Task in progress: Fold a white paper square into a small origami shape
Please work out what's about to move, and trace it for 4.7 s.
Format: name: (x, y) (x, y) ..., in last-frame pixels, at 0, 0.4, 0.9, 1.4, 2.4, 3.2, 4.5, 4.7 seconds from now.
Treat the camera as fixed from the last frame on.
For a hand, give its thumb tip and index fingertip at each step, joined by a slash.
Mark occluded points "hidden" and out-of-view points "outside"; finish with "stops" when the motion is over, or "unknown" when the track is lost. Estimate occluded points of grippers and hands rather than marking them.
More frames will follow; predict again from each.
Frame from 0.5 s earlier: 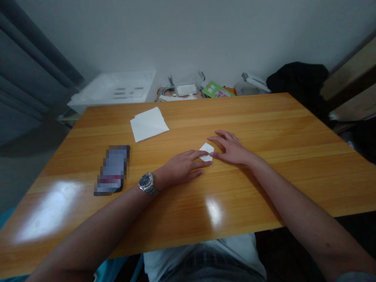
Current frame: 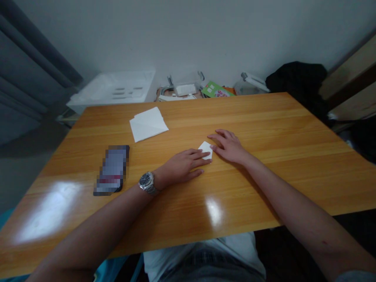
small folded white origami paper: (206, 151) (206, 152) (206, 152) (207, 152) (206, 153) (203, 151) (198, 153) (198, 153)
left hand: (203, 172)/(212, 162) (203, 172)/(212, 164) (203, 172)/(213, 164) (202, 172)/(213, 164) (202, 172)/(213, 165) (203, 172)/(210, 159) (197, 154)/(196, 154) (196, 153)/(194, 154)
right hand: (211, 146)/(209, 137) (213, 141)/(211, 135) (213, 143)/(211, 135) (212, 144)/(211, 135) (212, 145)/(211, 135) (211, 145)/(209, 137) (204, 158)/(198, 156) (204, 158)/(198, 155)

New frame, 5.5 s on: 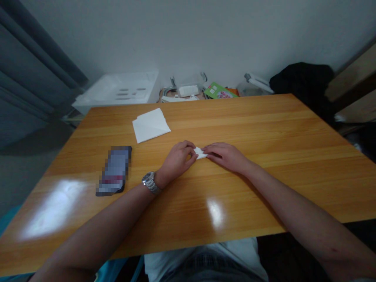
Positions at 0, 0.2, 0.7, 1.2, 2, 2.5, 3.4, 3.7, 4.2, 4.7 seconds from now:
small folded white origami paper: (199, 154) (199, 154) (199, 153) (200, 154) (203, 154) (206, 156) stops
left hand: (197, 155)/(195, 158) (197, 155)/(195, 158) (198, 155)/(196, 156) (198, 157)/(195, 159) (202, 161)/(205, 156) (206, 172)/(209, 157) (206, 173)/(211, 160) stops
right hand: (208, 156)/(201, 154) (208, 156)/(202, 154) (208, 156)/(202, 155) (208, 156)/(203, 155) (209, 154)/(204, 154) (212, 150)/(207, 150) (216, 151)/(208, 151) stops

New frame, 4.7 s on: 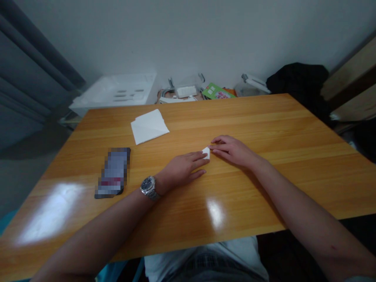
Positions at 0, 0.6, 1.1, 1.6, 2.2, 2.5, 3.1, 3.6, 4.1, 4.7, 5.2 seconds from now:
right hand: (214, 152)/(207, 149) (214, 150)/(208, 148) (214, 151)/(208, 148) (214, 151)/(208, 148) (214, 151)/(208, 148) (215, 153)/(207, 149) (217, 149)/(209, 146) (216, 152)/(207, 147) (215, 151)/(207, 144) (208, 154)/(206, 139) (211, 141)/(210, 135)

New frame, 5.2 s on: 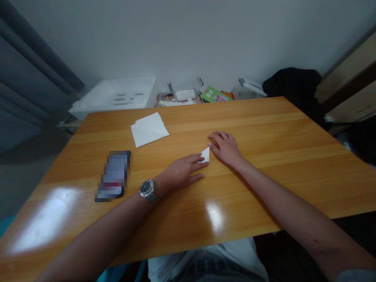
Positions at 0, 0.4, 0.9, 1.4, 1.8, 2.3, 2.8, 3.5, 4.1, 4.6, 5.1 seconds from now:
left hand: (204, 177)/(209, 164) (203, 177)/(208, 165) (199, 167)/(200, 156) (199, 164)/(199, 151) (200, 167)/(201, 157) (200, 168)/(200, 158) (197, 163)/(198, 157) (201, 166)/(203, 162) (198, 161)/(197, 154) (196, 160)/(197, 153) (198, 156)/(198, 156)
right hand: (210, 144)/(209, 137) (209, 147)/(209, 141) (209, 153)/(206, 151) (208, 161)/(202, 157) (208, 159)/(201, 157) (209, 157)/(203, 156) (209, 158)/(203, 155) (206, 159)/(203, 151) (205, 159)/(201, 151) (204, 159)/(203, 153) (204, 156)/(204, 153)

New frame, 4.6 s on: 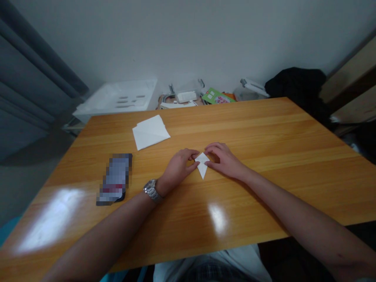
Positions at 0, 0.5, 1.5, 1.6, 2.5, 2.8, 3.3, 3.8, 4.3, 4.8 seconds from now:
small folded white origami paper: (202, 164) (203, 161) (203, 154) (203, 153) (203, 158) (203, 160) (203, 162) stops
left hand: (198, 162)/(199, 155) (200, 159)/(200, 159) (202, 156)/(202, 151) (200, 154)/(199, 149) (203, 158)/(200, 157) (203, 158)/(199, 158) (203, 158)/(200, 159) (202, 158)/(199, 156) (202, 158)/(205, 154) (198, 158)/(204, 156)
right hand: (206, 162)/(205, 155) (206, 158)/(205, 155) (205, 158)/(201, 153) (206, 156)/(202, 155) (205, 157)/(206, 158) (205, 157)/(204, 158) (204, 159)/(204, 160) (204, 159)/(203, 163) (207, 155)/(203, 156) (206, 157)/(203, 158)

